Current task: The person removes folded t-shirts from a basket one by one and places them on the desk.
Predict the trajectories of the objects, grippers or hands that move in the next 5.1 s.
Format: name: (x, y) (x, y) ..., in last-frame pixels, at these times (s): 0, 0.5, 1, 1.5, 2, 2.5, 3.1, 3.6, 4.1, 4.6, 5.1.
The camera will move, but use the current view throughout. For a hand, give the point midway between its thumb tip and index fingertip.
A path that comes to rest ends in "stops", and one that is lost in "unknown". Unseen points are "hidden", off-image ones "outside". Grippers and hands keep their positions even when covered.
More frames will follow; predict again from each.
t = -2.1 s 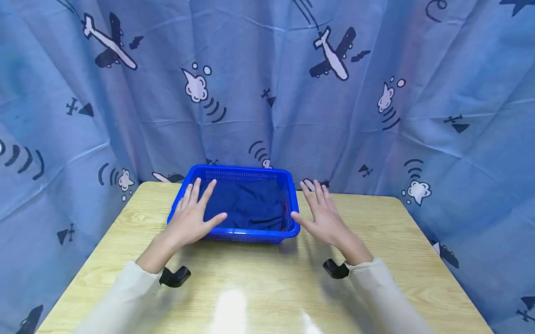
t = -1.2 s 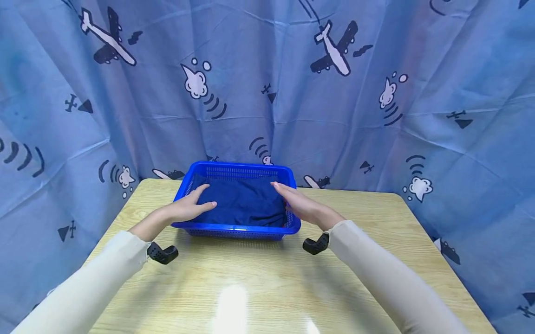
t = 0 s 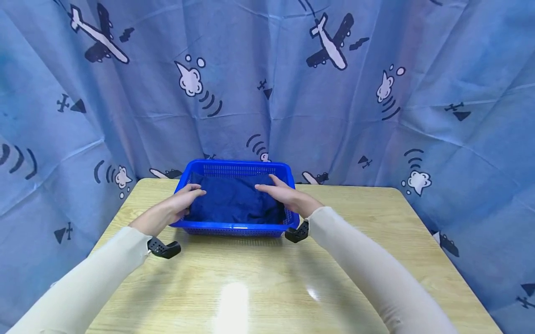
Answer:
right hand: (273, 180) (278, 180) (276, 182) (275, 185) (271, 181) (276, 173) (270, 175) (276, 173) (277, 176) (269, 193) (272, 188)

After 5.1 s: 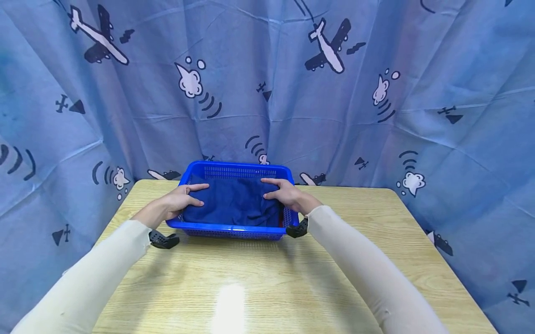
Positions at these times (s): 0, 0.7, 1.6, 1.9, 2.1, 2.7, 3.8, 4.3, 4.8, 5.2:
folded navy blue t-shirt: (233, 202) (237, 189) (266, 180) (280, 181) (289, 181) (319, 186) (349, 200) (345, 208) (340, 207) (339, 213)
left hand: (217, 196) (214, 179) (239, 171) (253, 170) (263, 172) (294, 180) (326, 193) (325, 199) (321, 201) (319, 207)
right hand: (271, 189) (283, 170) (313, 162) (326, 162) (333, 164) (358, 170) (387, 184) (383, 194) (380, 194) (376, 199)

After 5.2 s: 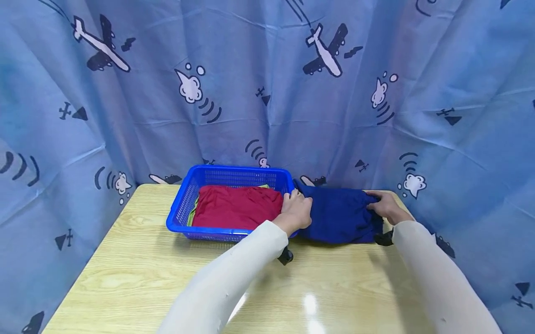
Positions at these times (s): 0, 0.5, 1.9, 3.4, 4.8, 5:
left hand: (319, 209) (318, 200) (264, 192) (217, 197) (219, 204) (220, 203)
right hand: (376, 201) (367, 197) (312, 187) (272, 188) stops

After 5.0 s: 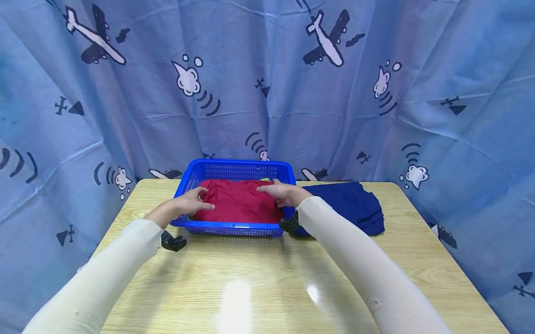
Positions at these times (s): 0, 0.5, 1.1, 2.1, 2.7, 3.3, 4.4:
folded red t-shirt: (239, 201) (239, 202) (237, 202) (238, 203) (237, 202) (238, 193) (249, 181)
left hand: (220, 198) (221, 197) (220, 196) (225, 204) (222, 194) (220, 187) (225, 176)
right hand: (275, 185) (272, 183) (273, 182) (266, 199) (268, 191) (273, 181) (288, 167)

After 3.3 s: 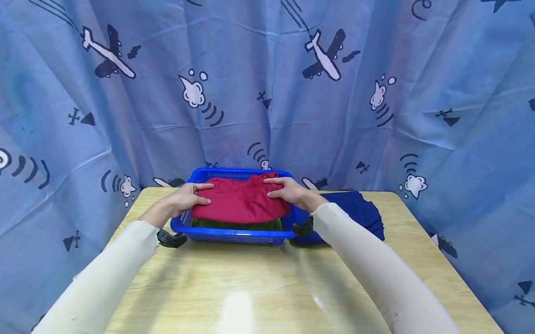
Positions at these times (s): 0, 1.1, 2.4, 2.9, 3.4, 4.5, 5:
folded red t-shirt: (240, 199) (250, 187) (294, 178) (321, 184) (343, 190) (394, 221) (418, 245)
left hand: (222, 194) (227, 183) (264, 172) (288, 178) (308, 184) (355, 215) (376, 240)
right hand: (274, 188) (288, 174) (333, 166) (356, 170) (377, 176) (428, 208) unknown

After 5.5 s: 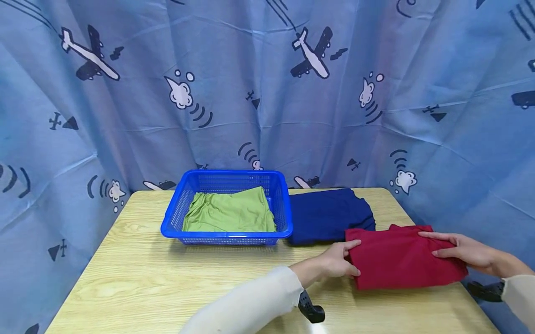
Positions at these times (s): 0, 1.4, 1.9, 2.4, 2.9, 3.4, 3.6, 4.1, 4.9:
left hand: (370, 256) (378, 269) (375, 266) (362, 259) (351, 253) (334, 243) (330, 244) (317, 234) (266, 212)

